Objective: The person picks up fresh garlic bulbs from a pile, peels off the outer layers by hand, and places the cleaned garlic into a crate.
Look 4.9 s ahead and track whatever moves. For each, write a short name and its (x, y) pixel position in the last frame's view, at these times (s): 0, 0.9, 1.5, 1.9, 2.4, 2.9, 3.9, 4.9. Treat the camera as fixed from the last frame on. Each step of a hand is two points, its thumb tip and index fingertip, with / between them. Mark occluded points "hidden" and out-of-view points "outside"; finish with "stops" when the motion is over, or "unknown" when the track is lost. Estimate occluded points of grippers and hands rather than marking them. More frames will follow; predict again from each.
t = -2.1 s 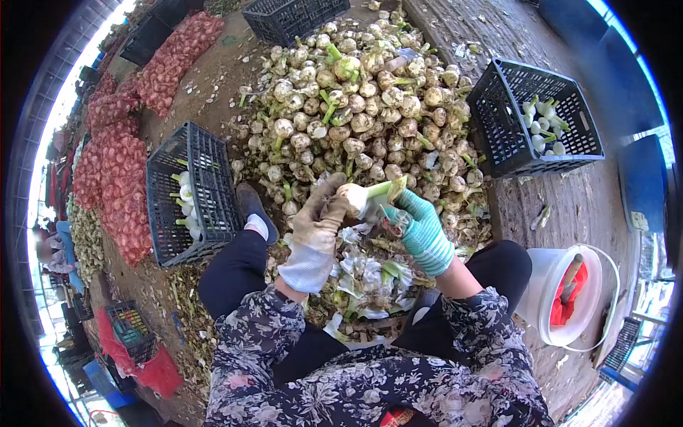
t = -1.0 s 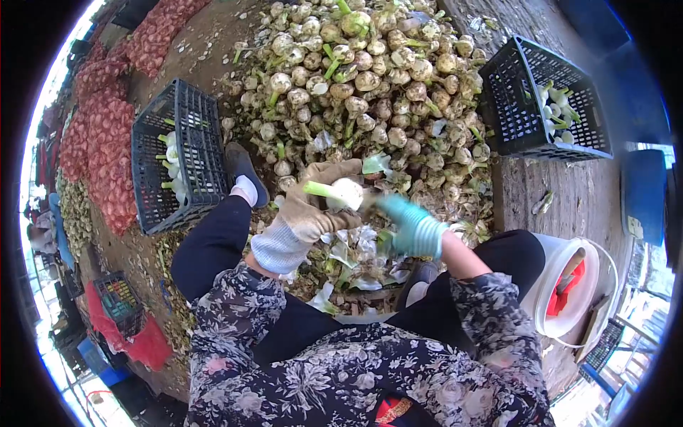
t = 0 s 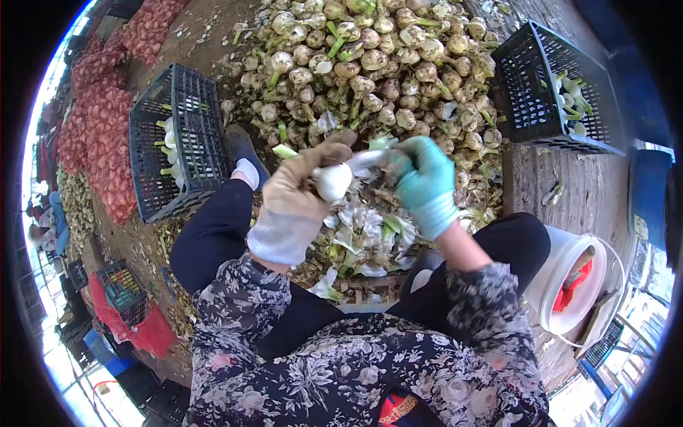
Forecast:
left hand: (330, 161)/(347, 158) (317, 158)/(328, 153) (359, 179)/(365, 156) (379, 192)/(364, 145) (380, 198)/(359, 142) (384, 199)/(367, 140) (364, 180)/(366, 142) (376, 212)/(366, 157)
right hand: (392, 158)/(394, 153) (404, 119)/(407, 101) (402, 163)/(396, 152) (399, 159)/(391, 142) (390, 152)/(387, 137) (392, 161)/(389, 148) (404, 175)/(397, 157) (392, 185)/(392, 174)

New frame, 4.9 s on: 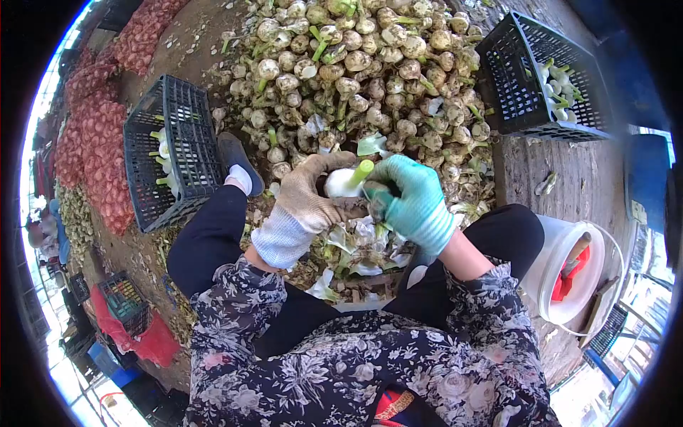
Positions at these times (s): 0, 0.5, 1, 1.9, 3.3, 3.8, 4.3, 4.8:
garlic bulb with green stem: (344, 184) (347, 171) (297, 180) (406, 157) hidden hidden hidden hidden
garlic bulb with green stem: hidden hidden hidden hidden (382, 173) (366, 153) (357, 155) (348, 153)
left hand: (359, 208)/(348, 156) (368, 194)/(345, 146) (281, 144)/(303, 126) (298, 130)/(320, 129) (356, 164)/(387, 165) (373, 179)/(361, 117) (374, 183)/(352, 118) (337, 156)/(345, 126)
right hand: (375, 181)/(374, 171) (373, 182)/(377, 170) (371, 211)/(359, 194) (408, 144)/(400, 139) (356, 209)/(397, 158) (384, 131)/(383, 122) (380, 153)/(380, 133) (373, 153)/(374, 139)

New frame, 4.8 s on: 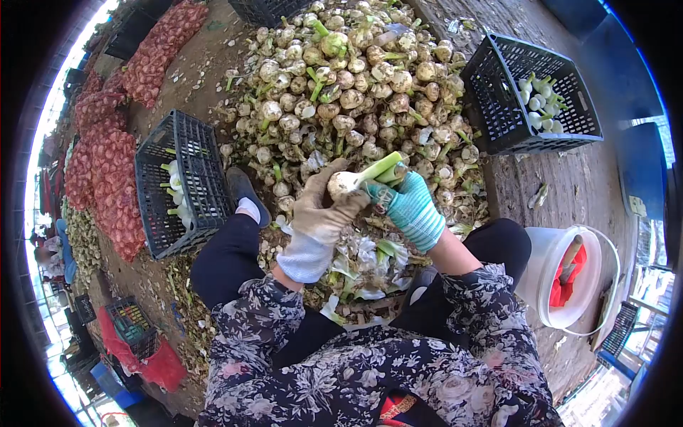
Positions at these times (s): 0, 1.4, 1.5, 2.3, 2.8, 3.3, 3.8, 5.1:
garlic bulb with green stem: (344, 187) (347, 207) (348, 207) (333, 202) (333, 221) (328, 214) (318, 207) hidden
left hand: (334, 190)/(340, 163) (358, 226)/(352, 182) (353, 221)/(352, 180) (330, 178)/(332, 158) (324, 186)/(333, 166) (315, 187)/(320, 162) (313, 182)/(330, 178) (329, 182)/(341, 180)
right hand: (364, 185)/(365, 173) (376, 188)/(366, 189) (366, 200)/(360, 195) (358, 203)/(360, 193) (362, 211)/(358, 204) (364, 201)/(361, 195) (356, 268)/(350, 254) (395, 158)/(398, 141)

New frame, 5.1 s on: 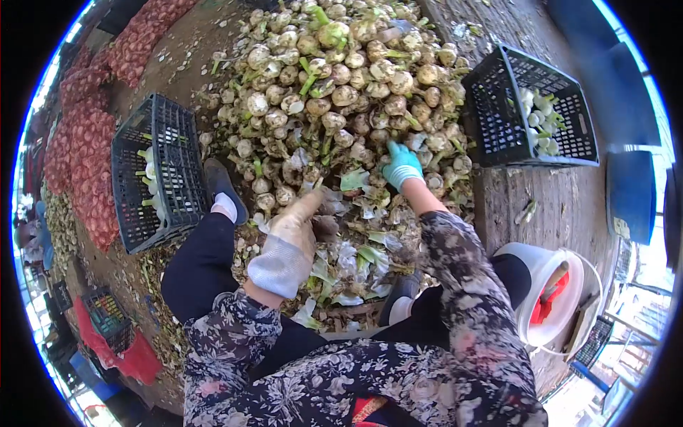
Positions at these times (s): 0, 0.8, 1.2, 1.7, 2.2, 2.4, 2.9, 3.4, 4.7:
garlic bulb with green stem: hidden (337, 207) (359, 212) (362, 220) (352, 204) (349, 223) (363, 215) (356, 237) (338, 224)
left hand: (316, 196)/(329, 193) (319, 182)/(345, 197) (382, 245)/(366, 184) (380, 251)/(368, 190) (359, 205)/(353, 176) (350, 222)/(364, 203) (359, 222)/(361, 194) (371, 268)/(370, 207) (352, 246)/(344, 194)
right hand: (386, 163)/(391, 145) (378, 221)/(371, 203) (375, 196)/(374, 177) (381, 211)/(378, 192) (373, 217)/(374, 200) (375, 229)/(374, 209) (389, 222)/(386, 206) (411, 193)/(404, 193) (363, 229)/(366, 222)

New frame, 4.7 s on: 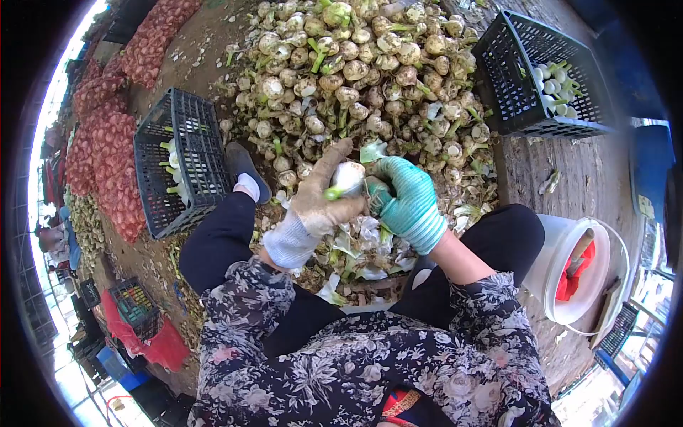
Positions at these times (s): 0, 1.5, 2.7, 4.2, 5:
garlic bulb with green stem: (348, 179) (324, 183) (559, 72) hidden hidden
brownish garlic bulb with green stem: (406, 77) (406, 77) hidden (358, 172) (351, 171)
left hand: (361, 198)/(353, 151) (308, 158)/(317, 143) (303, 133)/(334, 143) (383, 201)/(346, 137) (355, 190)/(342, 137)
right hand: (373, 183)/(375, 176) (400, 147)/(400, 141) (516, 75)/(499, 67) (377, 155)/(375, 143) (378, 166)/(377, 147)

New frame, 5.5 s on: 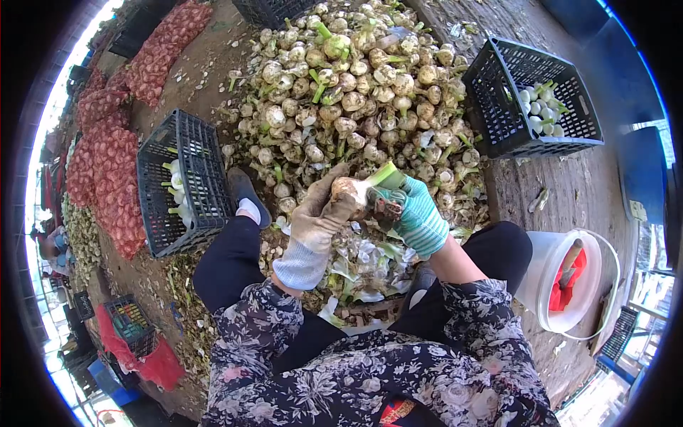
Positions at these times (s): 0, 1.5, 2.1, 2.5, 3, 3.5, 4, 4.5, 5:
brownish garlic bulb with green stem: (349, 196) (339, 208) (346, 222) (344, 214) (340, 218) (339, 217) (316, 220) (338, 232) (338, 231)
left hand: (334, 192)/(338, 167) (348, 228)/(335, 176) (351, 246)/(351, 190) (349, 235)/(338, 185) (326, 185)/(344, 184) (324, 188)/(337, 184) (303, 200)/(317, 178) (334, 207)/(344, 177) (336, 206)/(348, 182)
right hand: (372, 194)/(369, 184) (375, 243)/(358, 225) (363, 206)/(361, 203) (367, 212)/(366, 210) (370, 211)/(366, 207) (361, 203)/(370, 196) (368, 233)/(369, 183) (356, 216)/(351, 207) (367, 223)/(360, 201)

